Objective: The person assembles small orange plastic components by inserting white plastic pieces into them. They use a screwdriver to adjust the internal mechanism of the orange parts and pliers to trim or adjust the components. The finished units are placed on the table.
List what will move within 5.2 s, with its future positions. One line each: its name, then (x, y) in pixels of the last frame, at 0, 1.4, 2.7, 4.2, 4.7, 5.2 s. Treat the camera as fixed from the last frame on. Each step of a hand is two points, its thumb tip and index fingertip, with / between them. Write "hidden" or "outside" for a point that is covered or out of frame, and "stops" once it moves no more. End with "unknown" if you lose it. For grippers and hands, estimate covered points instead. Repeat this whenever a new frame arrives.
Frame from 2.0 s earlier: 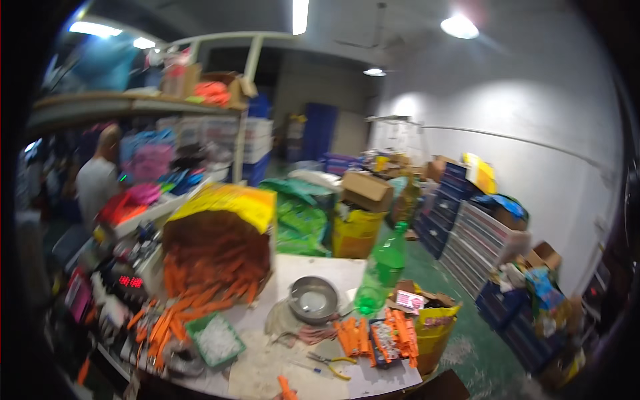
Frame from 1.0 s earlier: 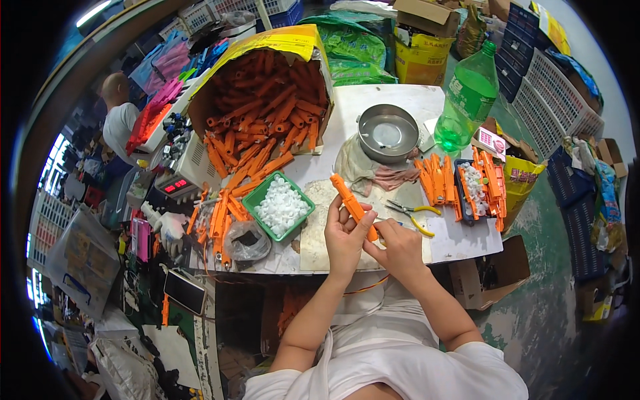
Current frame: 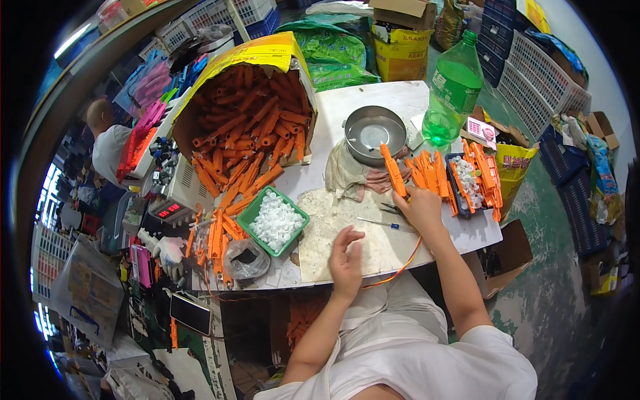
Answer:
orange plastic toy barrel: (300, 144) (300, 144) (300, 144) (300, 144) (353, 240) (352, 226)
orange and yellow power lead: (398, 272) (397, 272) (336, 316) (349, 262) (381, 269) (385, 288)
right hand: (393, 195)/(405, 199) (393, 188)/(404, 189) (333, 319)/(340, 301) (301, 160)/(299, 151) (333, 207)/(353, 201) (357, 238)/(378, 227)

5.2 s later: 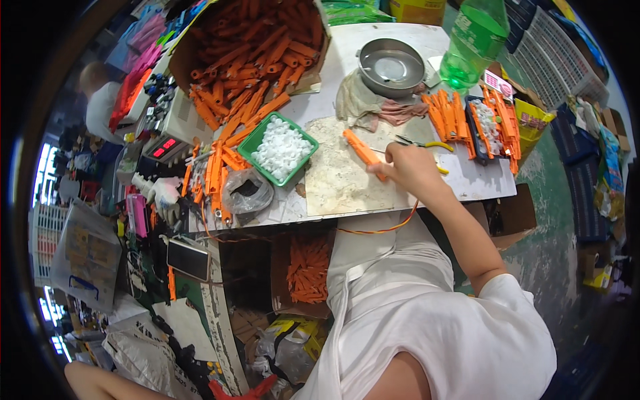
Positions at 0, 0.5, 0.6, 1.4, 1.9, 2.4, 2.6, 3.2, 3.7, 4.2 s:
orange plastic toy barrel: (365, 154) (357, 159) (380, 152) (369, 212) (341, 192) (363, 172) (400, 124) (412, 102) (403, 97) (337, 106)
orange and yellow power lead: (396, 227) (380, 255) (382, 263) (345, 309) (359, 262) (384, 243) (402, 218) (418, 205) (419, 200) (394, 199)
right hand: (369, 170)/(391, 160) (378, 176)/(383, 181) (395, 174)/(397, 184) (400, 218)/(387, 233) (365, 225)/(378, 213) (374, 209)/(386, 201) (398, 158)/(409, 159) (410, 127)/(421, 133) (403, 120)/(403, 133) (350, 125)/(364, 123)

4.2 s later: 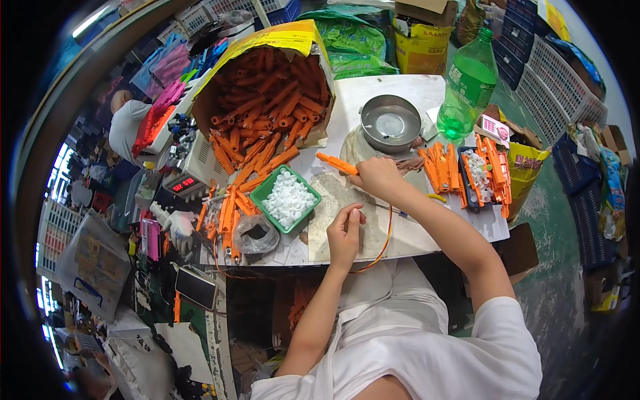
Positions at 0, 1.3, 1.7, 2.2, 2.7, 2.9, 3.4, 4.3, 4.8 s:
orange plastic toy barrel: (339, 164) (343, 223) (343, 227) (337, 229) (332, 222) (333, 226) (311, 241) (319, 277) (314, 280)
yellow-handled pliers: (429, 199) (412, 200) (418, 194) (371, 238) (368, 242) (366, 251) (389, 223) (405, 189) (405, 189)
orange and yellow power lead: (383, 250) (357, 274) stops
small white plastic insert: hidden (342, 207) (345, 214) (343, 220) (340, 226) (341, 231) hidden hidden hidden
left hand: (356, 211)/(361, 207) (333, 210)/(343, 205) (335, 213)/(346, 211) (334, 219)/(341, 213) (334, 225)/(337, 217) (335, 227)/(336, 218) (289, 220)/(305, 216) (298, 257)/(309, 253) (292, 261)/(300, 256)
right hand: (351, 180)/(364, 178) (421, 215)/(427, 207) (416, 206)/(419, 217) (372, 250)/(375, 251) (368, 254)/(375, 252) (368, 256)/(374, 271) (395, 232)/(402, 228) (302, 212)/(298, 207) (268, 232)/(267, 230)

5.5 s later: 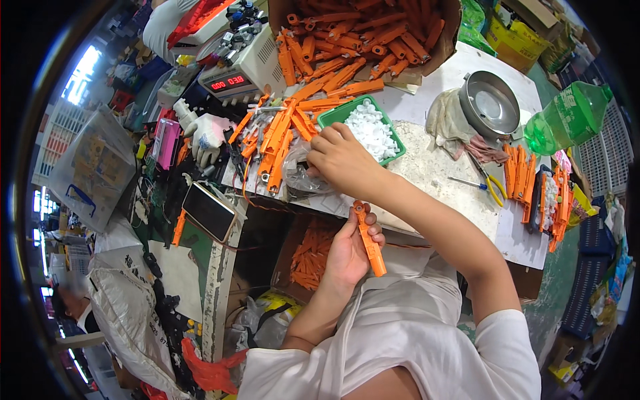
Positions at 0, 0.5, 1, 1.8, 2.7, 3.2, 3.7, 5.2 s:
orange plastic toy barrel: (369, 239) (397, 242) (408, 251) (400, 248) (411, 249) (404, 266) (411, 223) (421, 242)
orange and yellow power lead: (408, 246) (408, 246) (408, 246) (408, 246) hidden hidden hidden (430, 294)
small white plastic insert: hidden hidden hidden hidden (412, 217) (415, 222) (419, 228) hidden
left hand: (349, 209)/(364, 207) (378, 208)/(398, 212) (394, 217)/(412, 221) (384, 216)/(402, 216) (394, 216)/(412, 218) (404, 225)/(418, 234) (413, 224)/(412, 222) (431, 248)/(417, 203)
right hand: (313, 171)/(317, 163) (400, 216)/(402, 209) (410, 223)/(415, 216) (446, 188)/(439, 179) (423, 221)/(422, 212) (422, 251)/(416, 232) (421, 239)/(416, 239) (466, 268)/(464, 265)

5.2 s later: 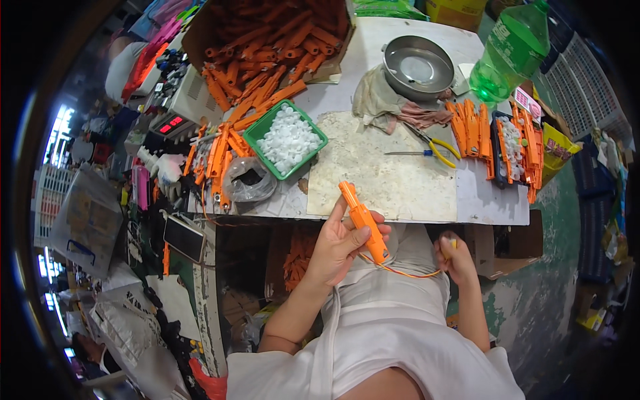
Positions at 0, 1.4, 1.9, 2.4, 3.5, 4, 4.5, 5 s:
orange plastic toy barrel: (365, 223) (436, 109) (434, 112) (432, 112) hidden hidden hidden hidden
orange plastic toy barrel: hidden hidden hidden hidden hidden (318, 66) (382, 150) (386, 143)
orange and yellow power lead: (412, 275) (412, 227) (411, 227) (410, 227) (362, 254) (399, 251) (387, 234) (389, 238)
left hand: (372, 227)/(356, 186) (381, 175)/(358, 146) (379, 178)/(379, 165) (380, 177)/(385, 171) (353, 118)/(354, 103) (317, 63)/(314, 53) (361, 97)/(352, 105) (371, 92)/(358, 98)
right hand: (443, 241)/(442, 238) (430, 139)/(441, 146) (428, 136)/(440, 148) (427, 136)/(439, 147) (356, 251)/(368, 233) (417, 210)/(430, 207) (387, 184)/(410, 180) (394, 176)/(411, 174)

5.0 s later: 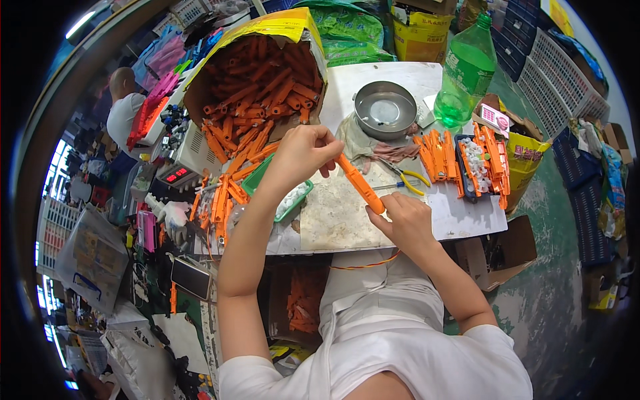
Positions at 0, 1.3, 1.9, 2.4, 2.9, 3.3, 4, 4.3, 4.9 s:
orange plastic toy barrel: (359, 183) (407, 148) (406, 150) (362, 192) (375, 223) (362, 237) (356, 238) (355, 246) (360, 242)
small blue and clear screwdriver: (393, 185) (393, 185) (393, 185) (393, 185) (393, 185) (386, 180) (383, 213) (383, 225) (386, 239)
orange and yellow power lead: (374, 264) (396, 252) (397, 254) (379, 269) hidden hidden hidden hidden hidden
left hand: (341, 143)/(332, 149) outside (275, 262)/(303, 241) (370, 201)/(367, 188) (376, 235)/(379, 214) (364, 246)/(370, 229) (360, 249)/(361, 226) (361, 259)/(358, 232) (365, 255)/(359, 228)
right hand: (371, 210)/(385, 206) (407, 173)/(420, 178) (405, 176)/(417, 180) (378, 230)/(390, 218) (398, 192)/(400, 181) (394, 185)/(396, 180) (390, 218)/(388, 212) (395, 226)/(391, 232) (397, 245)/(392, 249)

